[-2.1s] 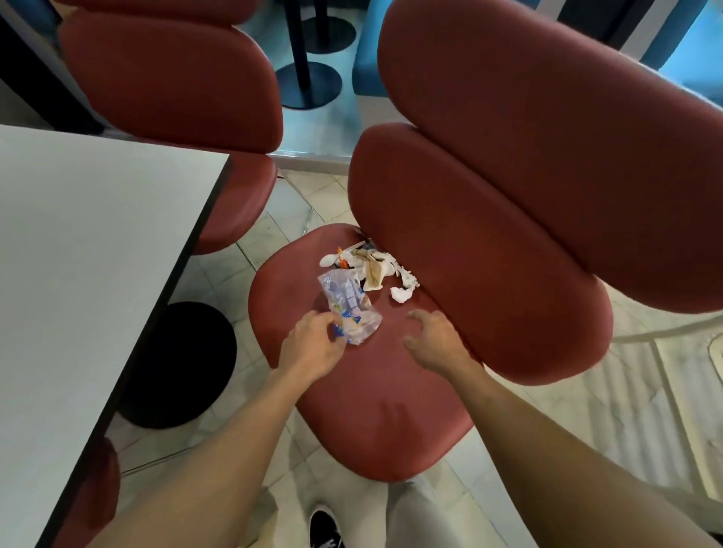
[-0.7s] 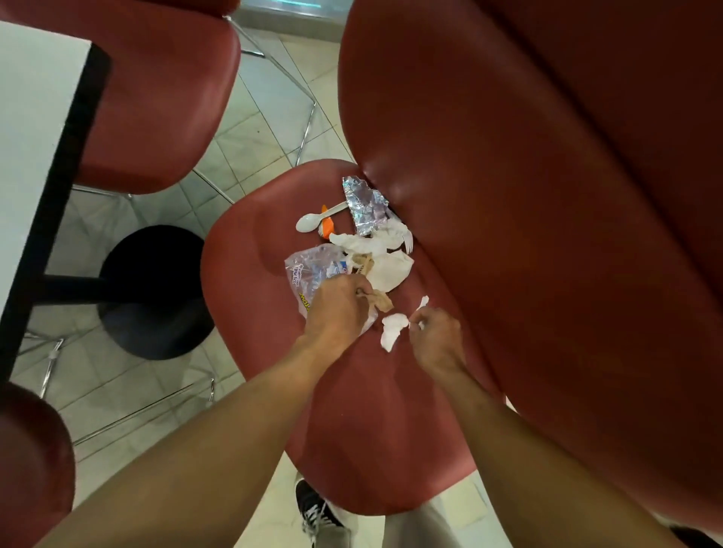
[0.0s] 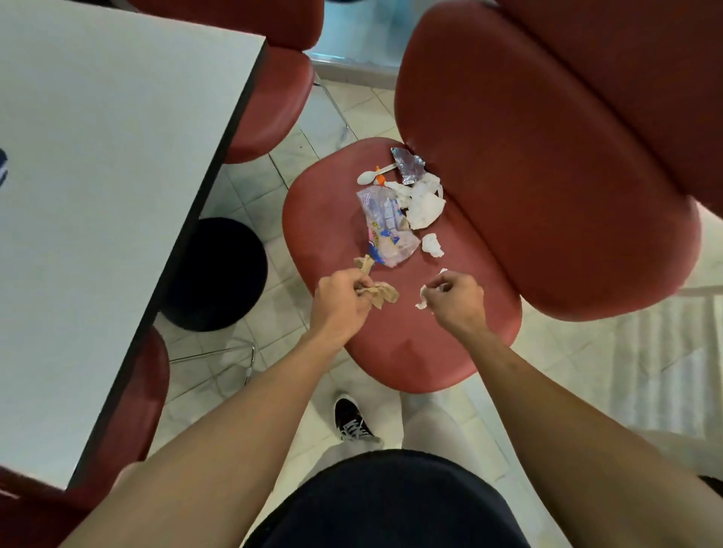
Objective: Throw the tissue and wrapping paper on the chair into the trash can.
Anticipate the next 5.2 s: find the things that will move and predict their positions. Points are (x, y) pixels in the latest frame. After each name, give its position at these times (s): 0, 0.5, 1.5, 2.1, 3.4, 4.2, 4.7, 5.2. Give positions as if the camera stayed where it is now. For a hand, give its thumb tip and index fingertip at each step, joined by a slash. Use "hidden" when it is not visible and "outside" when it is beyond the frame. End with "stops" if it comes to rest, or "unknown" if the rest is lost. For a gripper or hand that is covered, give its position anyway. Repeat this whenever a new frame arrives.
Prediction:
crumpled brown paper: (376, 289) (319, 391) outside outside outside stops
thin white tissue scrap: (426, 296) (355, 390) outside outside hidden hidden hidden hidden
long white tissue piece: (400, 192) (400, 192) (400, 192) (400, 192) (400, 192) (400, 192) (400, 192) (411, 206)
left hand: (369, 293)/(376, 289) (317, 387)/(318, 389) outside outside (319, 449)/(316, 420) (383, 271)/(381, 253) (412, 192)/(411, 185) (407, 191)/(400, 188)
right hand: (427, 291)/(424, 292) (357, 370)/(364, 371) outside outside (385, 437)/(390, 392) (453, 294)/(463, 263) (433, 208)/(438, 190) (423, 211)/(418, 198)

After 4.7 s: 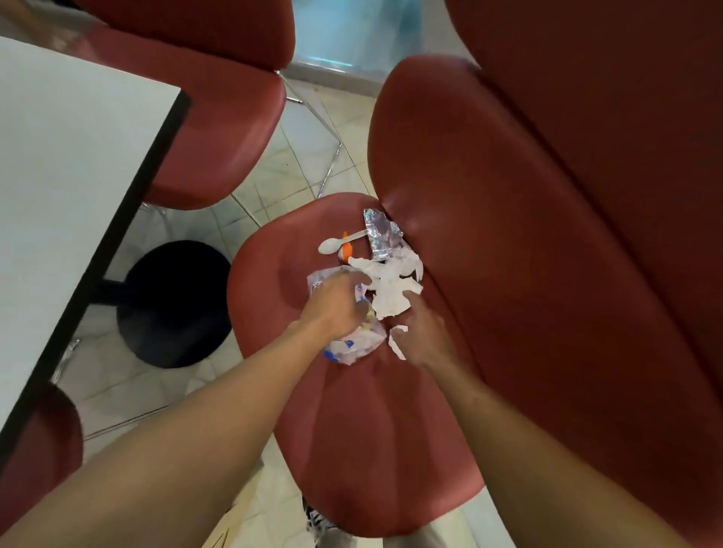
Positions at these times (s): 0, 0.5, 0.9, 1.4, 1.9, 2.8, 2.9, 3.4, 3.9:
long white tissue piece: (368, 269) (379, 288) (362, 294) (289, 385) outside outside outside outside outside
crumpled white tissue: (391, 294) (394, 286) (381, 299) (326, 410) outside outside outside outside outside
left hand: (364, 303)/(368, 286) (375, 273)/(368, 264) (360, 272)/(359, 271) (281, 393)/(285, 391) outside outside outside outside outside
right hand: (390, 327)/(403, 293) (391, 303)/(388, 281) (396, 305)/(389, 294) (340, 426)/(337, 407) outside outside outside outside outside

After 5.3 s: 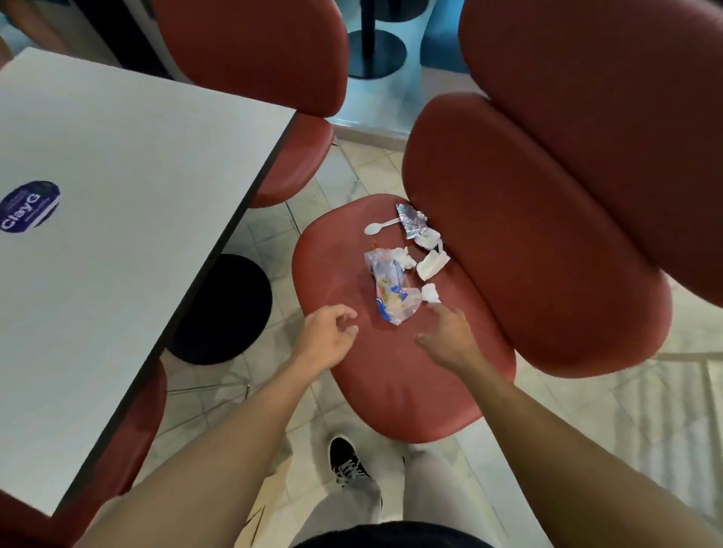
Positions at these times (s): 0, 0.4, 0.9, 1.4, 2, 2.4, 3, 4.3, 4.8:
ragged white tissue: (404, 259) (404, 259) (409, 257) (413, 266) (382, 331) (314, 421) outside outside outside
small white tissue wad: (430, 294) (430, 294) (429, 293) (436, 292) (422, 328) (382, 403) (302, 507) outside outside
left hand: (356, 329)/(358, 319) (402, 269)/(404, 258) (408, 280)/(413, 259) (405, 267)/(415, 263) (373, 323)/(383, 314) (301, 418)/(319, 409) outside/(222, 542) outside outside
right hand: (418, 339)/(425, 306) (433, 291)/(433, 276) (432, 303)/(422, 287) (439, 296)/(431, 282) (419, 338)/(412, 321) (375, 412)/(373, 395) (285, 525)/(295, 496) outside outside

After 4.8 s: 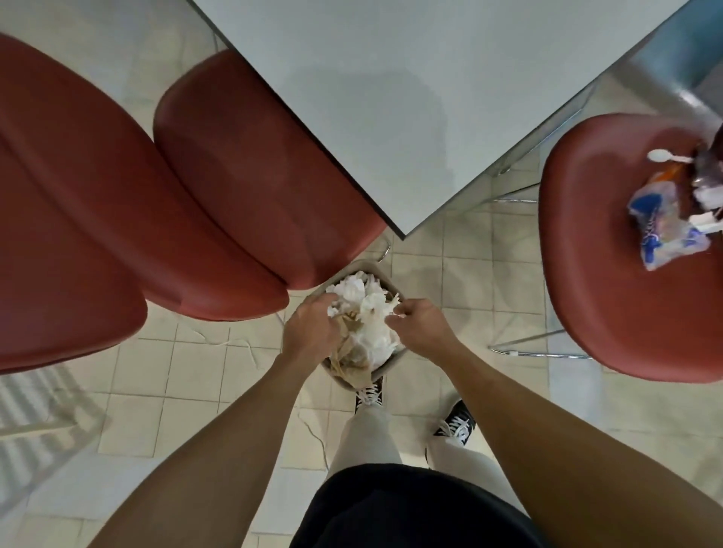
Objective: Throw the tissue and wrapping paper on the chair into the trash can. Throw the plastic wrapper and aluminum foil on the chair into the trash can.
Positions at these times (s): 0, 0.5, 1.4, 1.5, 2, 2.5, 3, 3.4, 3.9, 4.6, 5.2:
balled white tissue: (709, 195) (709, 195) (709, 195) (709, 195) (709, 195) (720, 198) (697, 211) outside outside (572, 342) (364, 354)
folded white napkin: (705, 223) (705, 223) (705, 223) (705, 223) (705, 223) (705, 223) (702, 234) outside outside (628, 349) (450, 352)
left hand: (330, 319)/(336, 293) (471, 332)/(480, 308) outside outside outside (722, 203)/outside (711, 206)/(708, 204) outside outside (584, 340)/(580, 330) (369, 360)/(366, 350)
right hand: (387, 317)/(393, 313) (545, 344)/(545, 329) outside outside outside outside outside outside outside (675, 365)/(673, 348) (483, 358)/(472, 345)

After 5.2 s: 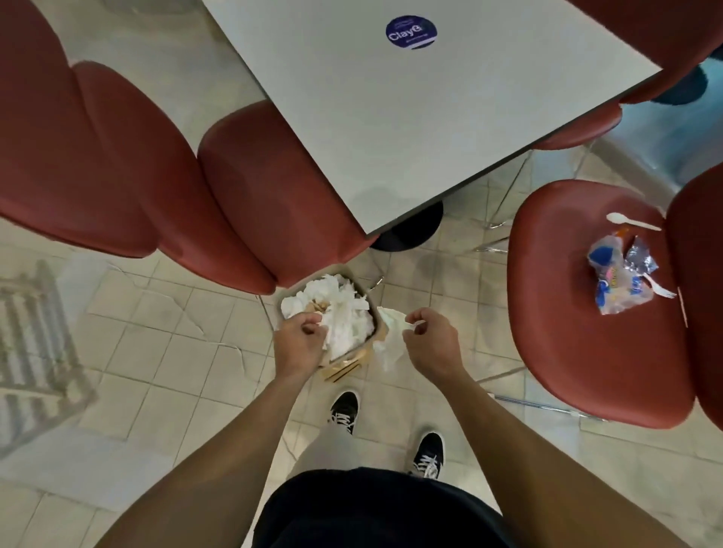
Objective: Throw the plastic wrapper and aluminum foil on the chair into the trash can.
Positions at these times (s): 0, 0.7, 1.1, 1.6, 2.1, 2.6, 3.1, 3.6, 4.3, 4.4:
folded white napkin: (392, 334) (322, 308) (332, 307) stops
small orange wrapper: (622, 233) (622, 233) (622, 233) (622, 233) (622, 233) (622, 233) (622, 233) (614, 248) hidden hidden
silver foil wrapper: (638, 255) (638, 255) (638, 255) (638, 255) (638, 255) (638, 255) (638, 255) (627, 258) (668, 292) (666, 295)
left hand: (322, 329)/(322, 321) (305, 332)/(307, 323) (337, 326)/(340, 318) (485, 340)/(493, 341) (588, 314)/(594, 313) (654, 261)/(663, 263) (643, 237)/(644, 232) (615, 244)/(610, 241) (650, 256)/(675, 258) (650, 256)/(670, 264)
right hand: (412, 335)/(405, 324) (327, 316)/(312, 290) (369, 320)/(361, 294) (543, 363)/(537, 335) (664, 351)/(657, 331) (713, 301)/(706, 284) (668, 257)/(668, 246) (640, 263)/(630, 257) (681, 289)/(677, 285) (678, 292)/(675, 287)

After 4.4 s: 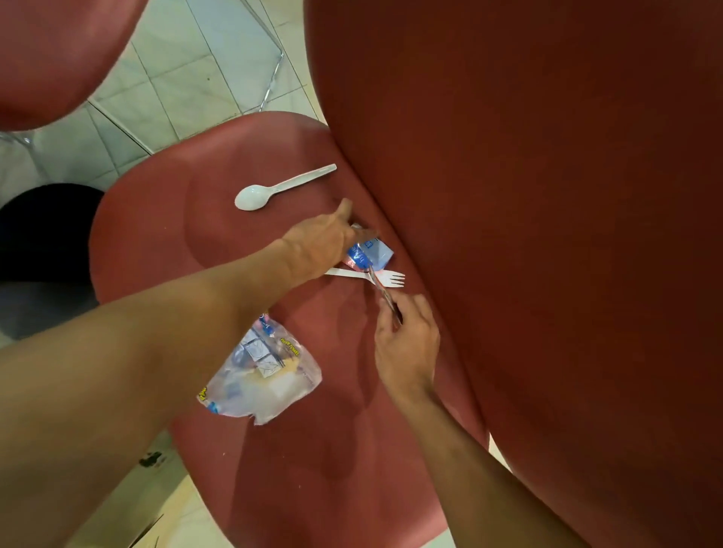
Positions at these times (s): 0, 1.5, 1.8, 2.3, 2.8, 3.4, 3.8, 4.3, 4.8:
small orange wrapper: hidden (115, 517) outside outside outside outside outside outside outside
silver foil wrapper: (386, 297) outside outside outside outside outside outside outside outside
small blue wrapper: (369, 253) (143, 490) outside outside outside outside outside outside outside
left hand: (337, 236)/(377, 224) (103, 544)/outside outside outside outside outside outside outside outside
right hand: (387, 303)/(383, 292) outside outside outside outside outside outside outside outside

